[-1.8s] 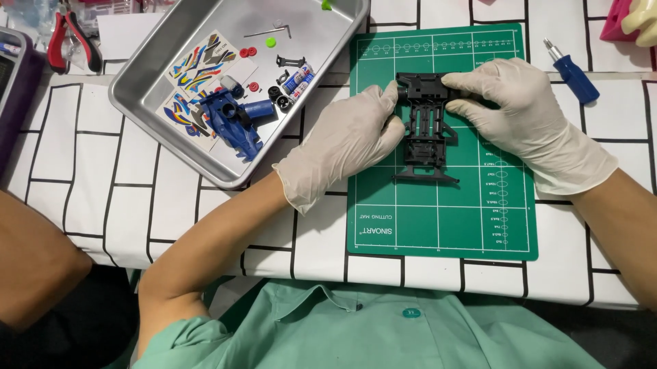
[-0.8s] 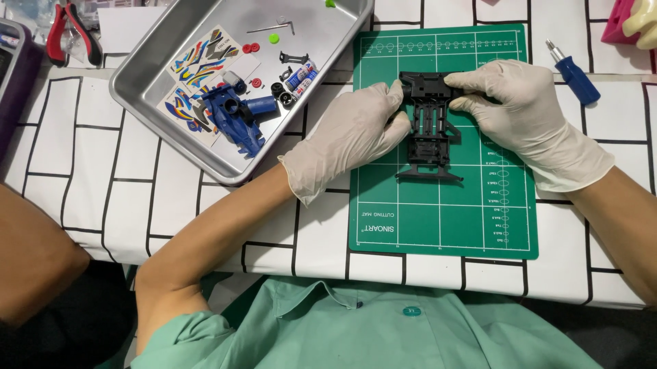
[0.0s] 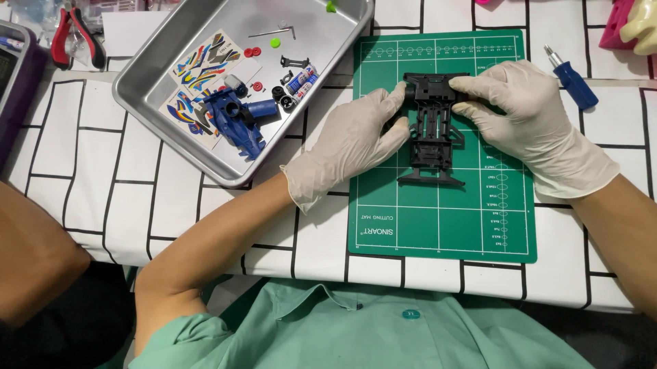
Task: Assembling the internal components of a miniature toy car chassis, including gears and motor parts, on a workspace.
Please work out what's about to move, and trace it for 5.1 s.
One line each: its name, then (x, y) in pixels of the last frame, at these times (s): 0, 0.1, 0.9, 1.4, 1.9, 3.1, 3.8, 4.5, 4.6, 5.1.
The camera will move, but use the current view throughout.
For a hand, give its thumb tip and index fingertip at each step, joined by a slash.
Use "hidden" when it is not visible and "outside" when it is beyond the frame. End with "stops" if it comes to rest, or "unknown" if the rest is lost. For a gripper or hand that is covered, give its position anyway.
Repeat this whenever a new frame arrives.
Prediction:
black toy car chassis: (433, 128) (432, 128) (455, 142) (457, 148) (460, 158) (458, 160) stops
small black wheel: (409, 92) (409, 91) (425, 104) (431, 110) (433, 121) (433, 124) (431, 127) (432, 122) stops
left hand: (402, 123)/(406, 87) (402, 120)/(408, 82) (416, 107)/(426, 102) (423, 121)/(434, 101) (425, 129)/(431, 105) (428, 140)/(431, 114) (427, 143)/(428, 118) (429, 139)/(429, 114) stops
right hand: (450, 102)/(456, 81) (452, 101)/(457, 81) (441, 105)/(441, 63) (442, 113)/(441, 85) (442, 125)/(440, 95) (440, 131)/(440, 99) stops

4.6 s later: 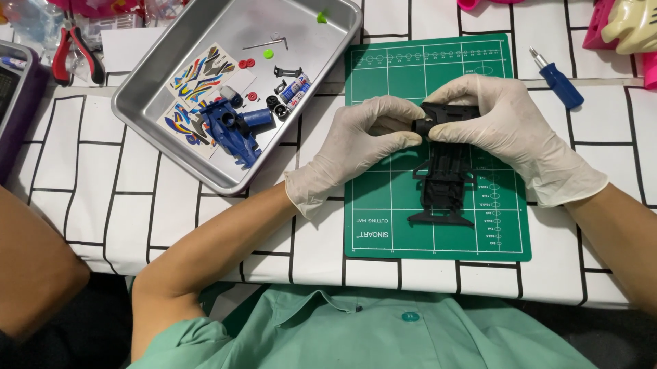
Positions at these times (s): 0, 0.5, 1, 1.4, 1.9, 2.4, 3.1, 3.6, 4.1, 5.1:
left hand: (420, 145)/(420, 118) (422, 142)/(419, 120) (426, 140)/(421, 117) (425, 143)/(422, 117) (427, 136)/(425, 117) (423, 138)/(424, 116) (419, 140)/(423, 112) (421, 133)/(424, 105) (419, 135)/(423, 113) (424, 134)/(425, 103)

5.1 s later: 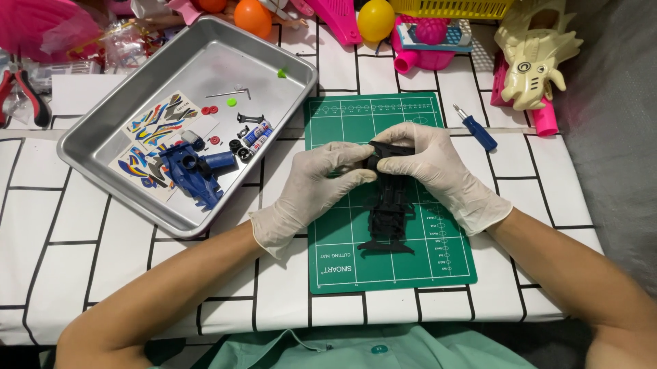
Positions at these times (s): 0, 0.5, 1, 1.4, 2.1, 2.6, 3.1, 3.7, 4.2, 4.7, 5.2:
left hand: (373, 174)/(372, 147) (371, 172)/(372, 148) (371, 174)/(371, 154) (373, 170)/(375, 147) (371, 172)/(373, 158) (369, 174)/(371, 160) (372, 174)/(371, 162) (373, 176)/(373, 156) (372, 178)/(374, 165) stops

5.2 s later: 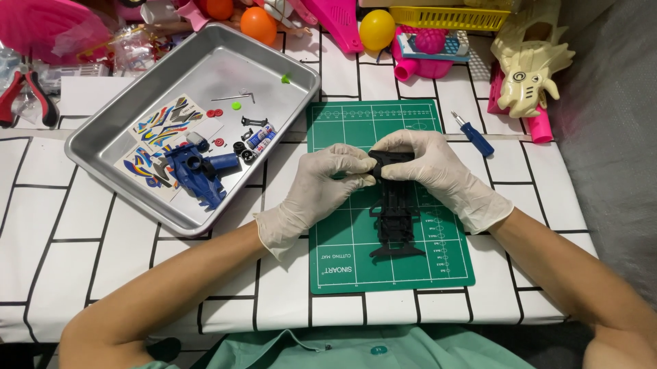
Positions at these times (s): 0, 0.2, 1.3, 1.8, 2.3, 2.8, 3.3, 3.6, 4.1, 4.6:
black toy car chassis: (396, 204) (394, 204) (378, 178) (376, 176) stops
small black wheel: (376, 171) (373, 171) (355, 147) stops
left hand: (374, 177)/(373, 166) (371, 180)/(373, 163) (360, 155)/(355, 119) (351, 160)/(354, 124) (348, 162)/(358, 136) (346, 156)/(361, 138) (347, 158)/(364, 144) (287, 123)/(287, 125) (214, 102)/(228, 100) (207, 90)/(219, 92)
right hand: (377, 174)/(372, 145) (376, 175)/(370, 147) (390, 160)/(381, 124) (389, 154)/(379, 125) (388, 154)/(377, 128) (388, 153)/(378, 128) (386, 155)/(376, 128) (392, 154)/(379, 126) (393, 153)/(381, 126) (395, 149)/(382, 125)

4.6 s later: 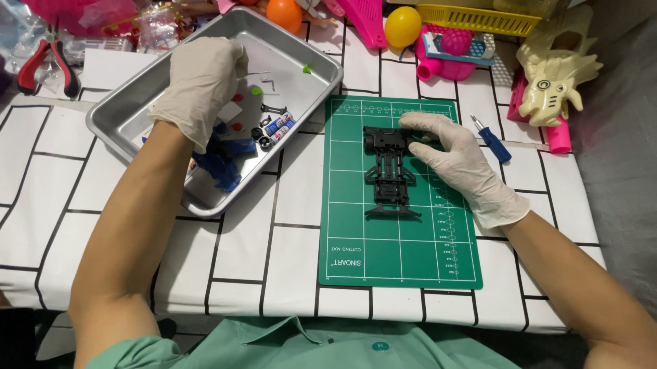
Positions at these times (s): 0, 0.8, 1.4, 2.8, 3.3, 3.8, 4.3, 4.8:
thin metal axle rod: (254, 74) (398, 167) (412, 135) (405, 149) (394, 164) (392, 165) (394, 166) (399, 169)
small black wheel: (265, 141) (265, 141) (264, 142) (379, 149) (387, 162) (384, 163) (386, 165) (391, 174)
left hand: (228, 73)/(240, 76) (399, 168)/(412, 150) (254, 138)/(267, 127) (390, 172)/(397, 141) (389, 166)/(392, 141) (391, 172)/(394, 147) (391, 174)/(395, 149) (391, 177)/(400, 163)
right hand: (413, 147)/(402, 122) (398, 168)/(401, 151) (432, 136)/(423, 129) (422, 143)/(410, 145) (404, 160)/(397, 163) (401, 166)/(393, 168) (402, 169)/(392, 171) (406, 175)/(399, 188)

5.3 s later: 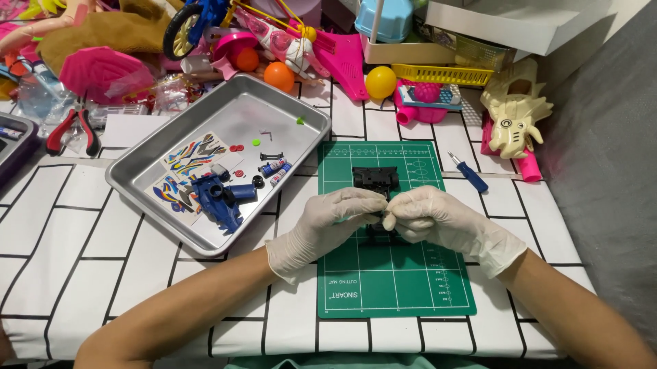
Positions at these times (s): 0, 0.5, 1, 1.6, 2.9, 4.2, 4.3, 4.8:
left hand: (379, 215)/(386, 202) (376, 211)/(379, 193) (377, 214)/(378, 193) (381, 217)/(390, 204) (376, 222)/(377, 205) (378, 221)/(377, 203) (379, 223)/(378, 202) (378, 207)/(378, 189)
right hand: (391, 211)/(386, 225) (389, 213)/(378, 212) (396, 213)/(385, 212) (384, 214)/(388, 233) (396, 210)/(384, 210) (393, 211)/(377, 209) (396, 209)/(383, 209) (392, 202)/(382, 202)

